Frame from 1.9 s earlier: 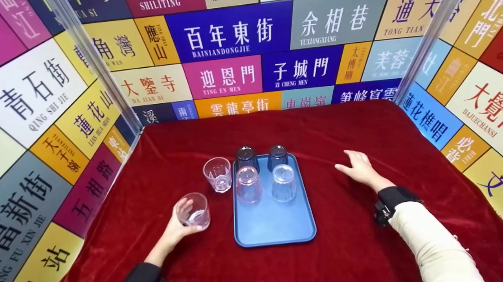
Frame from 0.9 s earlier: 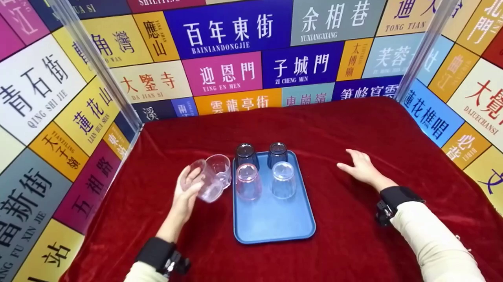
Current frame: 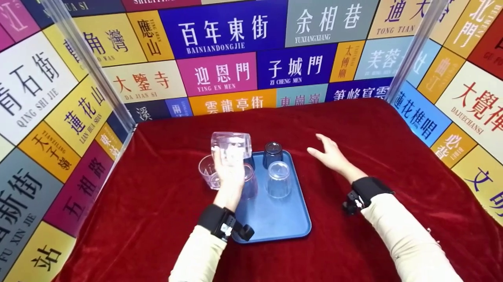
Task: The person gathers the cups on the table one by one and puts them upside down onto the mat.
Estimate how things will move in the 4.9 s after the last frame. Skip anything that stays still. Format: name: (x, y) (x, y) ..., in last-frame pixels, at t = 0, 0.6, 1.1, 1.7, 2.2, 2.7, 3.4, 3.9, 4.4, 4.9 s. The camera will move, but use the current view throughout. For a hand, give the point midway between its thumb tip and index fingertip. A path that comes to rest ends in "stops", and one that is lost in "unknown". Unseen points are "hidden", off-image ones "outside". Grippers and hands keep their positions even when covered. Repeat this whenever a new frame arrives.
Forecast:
clear plastic cup: (231, 146) (241, 144) (244, 140) (273, 191) (292, 217) (290, 216) (291, 213) stops
left hand: (224, 142) (238, 139) (234, 138) (208, 142) (201, 157) (201, 160) (205, 165) (210, 170) (216, 172) (217, 173)
right hand: (318, 138) (252, 136) (254, 139) (282, 181) (297, 211) (291, 209) (290, 199) (323, 132) (357, 140) (364, 141)

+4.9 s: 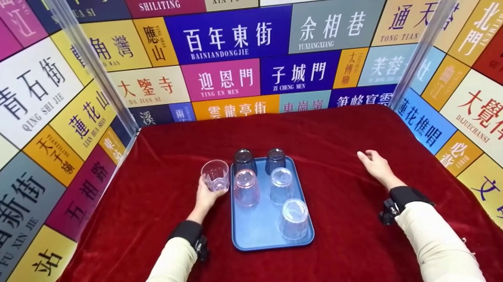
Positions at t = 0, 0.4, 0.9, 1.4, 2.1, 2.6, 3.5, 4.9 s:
clear plastic cup: (216, 177) (216, 177) (217, 177) (211, 171) (204, 164) (222, 153) (258, 160) (258, 217)
right hand: (368, 148) (370, 150) (373, 153) (373, 154) (372, 153) (347, 140) (264, 160) (267, 208)

